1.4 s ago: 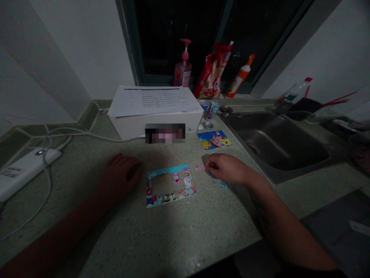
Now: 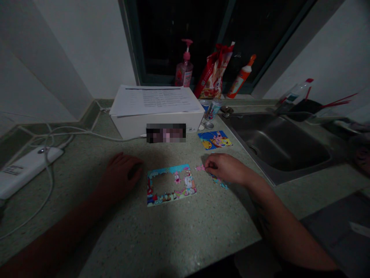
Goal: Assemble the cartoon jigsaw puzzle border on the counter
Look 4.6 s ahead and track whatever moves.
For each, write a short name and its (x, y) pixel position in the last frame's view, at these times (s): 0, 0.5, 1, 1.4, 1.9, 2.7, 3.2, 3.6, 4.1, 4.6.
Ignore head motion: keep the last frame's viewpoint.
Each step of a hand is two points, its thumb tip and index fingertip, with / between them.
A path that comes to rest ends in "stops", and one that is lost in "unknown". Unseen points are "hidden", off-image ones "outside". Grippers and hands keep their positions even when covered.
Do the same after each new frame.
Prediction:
right hand: (208, 169)/(207, 171) (209, 168)/(208, 171) (208, 167)/(205, 167) (205, 168)/(199, 163) (207, 166)/(204, 166) (209, 164)/(206, 168) (209, 164)/(206, 167) (211, 162)/(208, 165) (222, 155)/(220, 158) (226, 159)/(223, 163)

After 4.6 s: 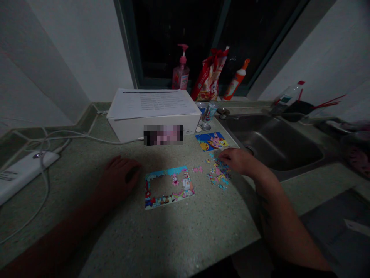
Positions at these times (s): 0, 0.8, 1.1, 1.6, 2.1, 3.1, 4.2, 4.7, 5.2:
light blue jigsaw piece: hidden hidden hidden hidden hidden hidden (206, 162) (207, 161) (196, 167)
right hand: (223, 160)/(221, 165) (222, 161)/(218, 164) (215, 161)/(215, 164) (212, 161)/(209, 163) (211, 160)/(204, 161) (209, 163)/(208, 163) (210, 165)/(204, 161) (210, 163)/(207, 162) (197, 165)/(196, 165)

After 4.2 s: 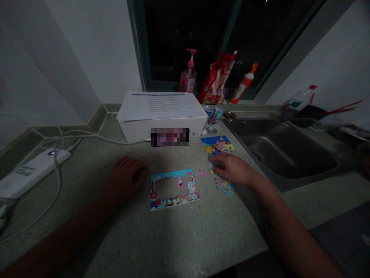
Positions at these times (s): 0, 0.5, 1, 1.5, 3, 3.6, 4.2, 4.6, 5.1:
light blue jigsaw piece: (211, 165) (212, 165) (202, 170) (188, 175) stops
right hand: (215, 168)/(209, 164) (216, 167)/(212, 165) (203, 168)/(202, 168) (188, 175)/(187, 176) (193, 176)/(189, 179) (203, 161)/(200, 163) (221, 151)/(219, 154) (224, 156)/(222, 158) (227, 158)/(225, 159)

